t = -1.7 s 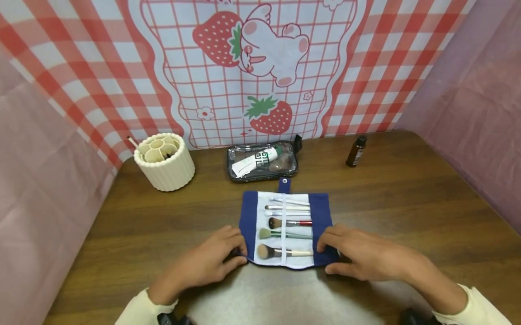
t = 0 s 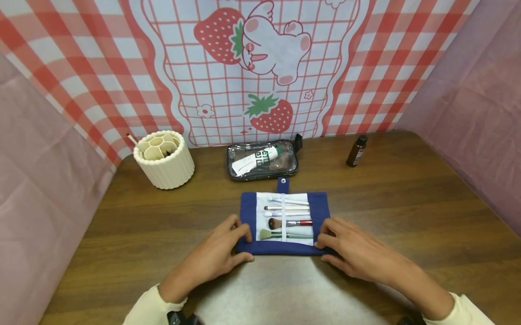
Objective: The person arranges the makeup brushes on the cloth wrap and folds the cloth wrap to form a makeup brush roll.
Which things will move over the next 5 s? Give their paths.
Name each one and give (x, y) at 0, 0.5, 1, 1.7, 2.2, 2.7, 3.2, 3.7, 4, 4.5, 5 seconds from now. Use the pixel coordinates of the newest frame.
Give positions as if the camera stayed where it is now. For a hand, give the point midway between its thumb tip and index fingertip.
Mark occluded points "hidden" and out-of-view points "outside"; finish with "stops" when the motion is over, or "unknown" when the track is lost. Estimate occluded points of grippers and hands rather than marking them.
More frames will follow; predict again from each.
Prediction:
navy blue cloth makeup brush wrap: (285, 224) (284, 221) (283, 219) (284, 218) (283, 217) (283, 217) (283, 216) stops
left hand: (252, 249) (250, 241) (252, 232) (254, 235) (251, 229) (252, 225) (255, 229) (256, 221) (255, 218) (258, 200) (263, 205)
right hand: (318, 254) (318, 239) (319, 235) (318, 237) (318, 228) (321, 223) (320, 220) (320, 214) (315, 221) (314, 215) (299, 198)

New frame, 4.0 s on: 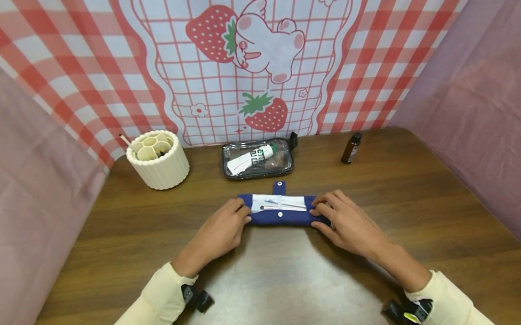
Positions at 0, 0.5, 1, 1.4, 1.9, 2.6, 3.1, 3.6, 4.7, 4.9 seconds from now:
left hand: (251, 217) (253, 199) (258, 204) (256, 207) (253, 209) stops
right hand: (311, 218) (309, 213) (295, 196) (282, 197) (280, 205) (282, 217) (278, 214) (281, 213) (279, 211) (280, 208)

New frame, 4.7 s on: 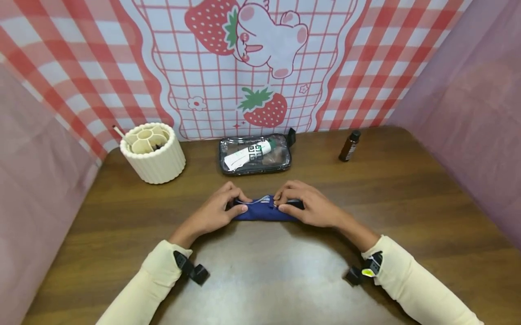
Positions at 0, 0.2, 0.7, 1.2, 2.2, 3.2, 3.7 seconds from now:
navy blue cloth makeup brush wrap: (273, 209) (272, 210) (272, 210) (269, 211) (275, 213) (275, 222) (276, 223)
left hand: (249, 205) (249, 205) (248, 206) (248, 205) (249, 205) (249, 206) (257, 212)

